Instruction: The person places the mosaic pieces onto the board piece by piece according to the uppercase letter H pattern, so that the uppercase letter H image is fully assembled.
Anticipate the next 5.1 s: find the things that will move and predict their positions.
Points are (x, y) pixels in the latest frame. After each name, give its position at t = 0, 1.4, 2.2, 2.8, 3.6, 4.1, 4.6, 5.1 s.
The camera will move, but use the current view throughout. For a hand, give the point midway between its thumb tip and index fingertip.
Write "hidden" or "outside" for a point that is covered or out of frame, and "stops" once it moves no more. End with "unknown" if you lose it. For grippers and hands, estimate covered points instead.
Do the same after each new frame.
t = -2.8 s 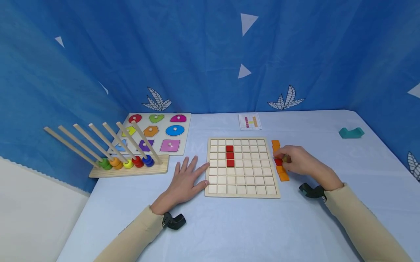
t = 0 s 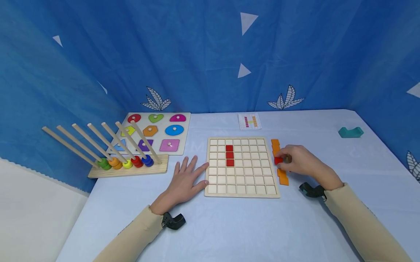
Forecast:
red square tile: (278, 160) (242, 161) (232, 165) (231, 170) stops
right hand: (278, 164) (241, 165) (230, 168) (230, 172) stops

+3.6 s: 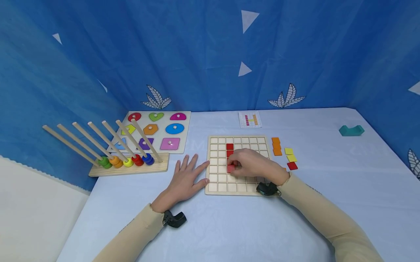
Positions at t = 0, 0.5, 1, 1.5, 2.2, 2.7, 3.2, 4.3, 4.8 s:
right hand: (230, 171) (230, 171) (230, 171) (230, 171) (257, 164) (281, 166) (290, 168) (292, 172) (292, 173)

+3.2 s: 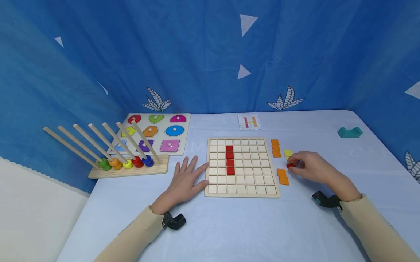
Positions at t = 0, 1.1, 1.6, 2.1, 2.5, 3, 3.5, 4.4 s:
red square tile: (290, 165) (291, 169) (291, 171) (291, 170) (291, 170) (291, 167) (268, 165) (238, 169)
right hand: (289, 170) (291, 173) (291, 174) (291, 175) (292, 174) (291, 172) (268, 170) (238, 171)

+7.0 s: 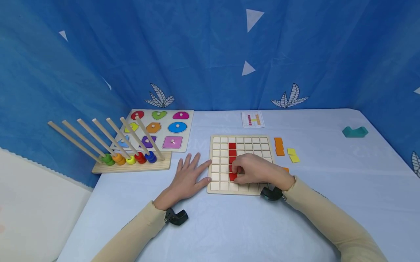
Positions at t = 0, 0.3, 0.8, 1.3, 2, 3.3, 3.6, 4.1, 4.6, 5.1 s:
right hand: (235, 180) (236, 180) (236, 180) (235, 180) (275, 159) (293, 162) (294, 163) (294, 163) (293, 162) (289, 162)

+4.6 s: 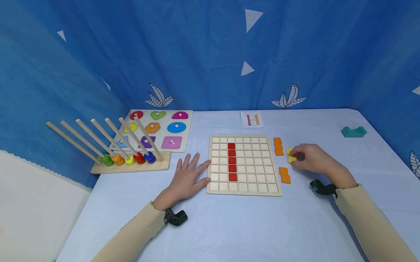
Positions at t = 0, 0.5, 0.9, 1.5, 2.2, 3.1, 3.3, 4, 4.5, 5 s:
yellow square tile: (292, 159) (289, 158) (278, 157) (255, 156) (242, 159) stops
right hand: (292, 162) (288, 162) (278, 161) (254, 160) (242, 162) stops

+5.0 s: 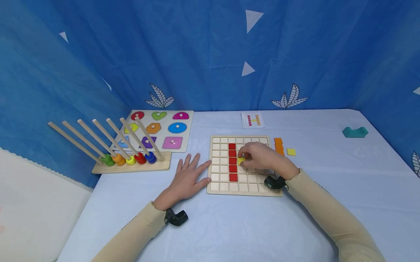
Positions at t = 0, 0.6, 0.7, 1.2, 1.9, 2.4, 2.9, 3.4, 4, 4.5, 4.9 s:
yellow square tile: (291, 151) hidden hidden hidden (291, 151) (291, 151) (291, 151) (291, 150) (282, 151) (267, 152) (256, 156)
right hand: (241, 162) (266, 152) (272, 151) (288, 151) (291, 153) (291, 154) (291, 153) (290, 152) (281, 153) (267, 155) (254, 158)

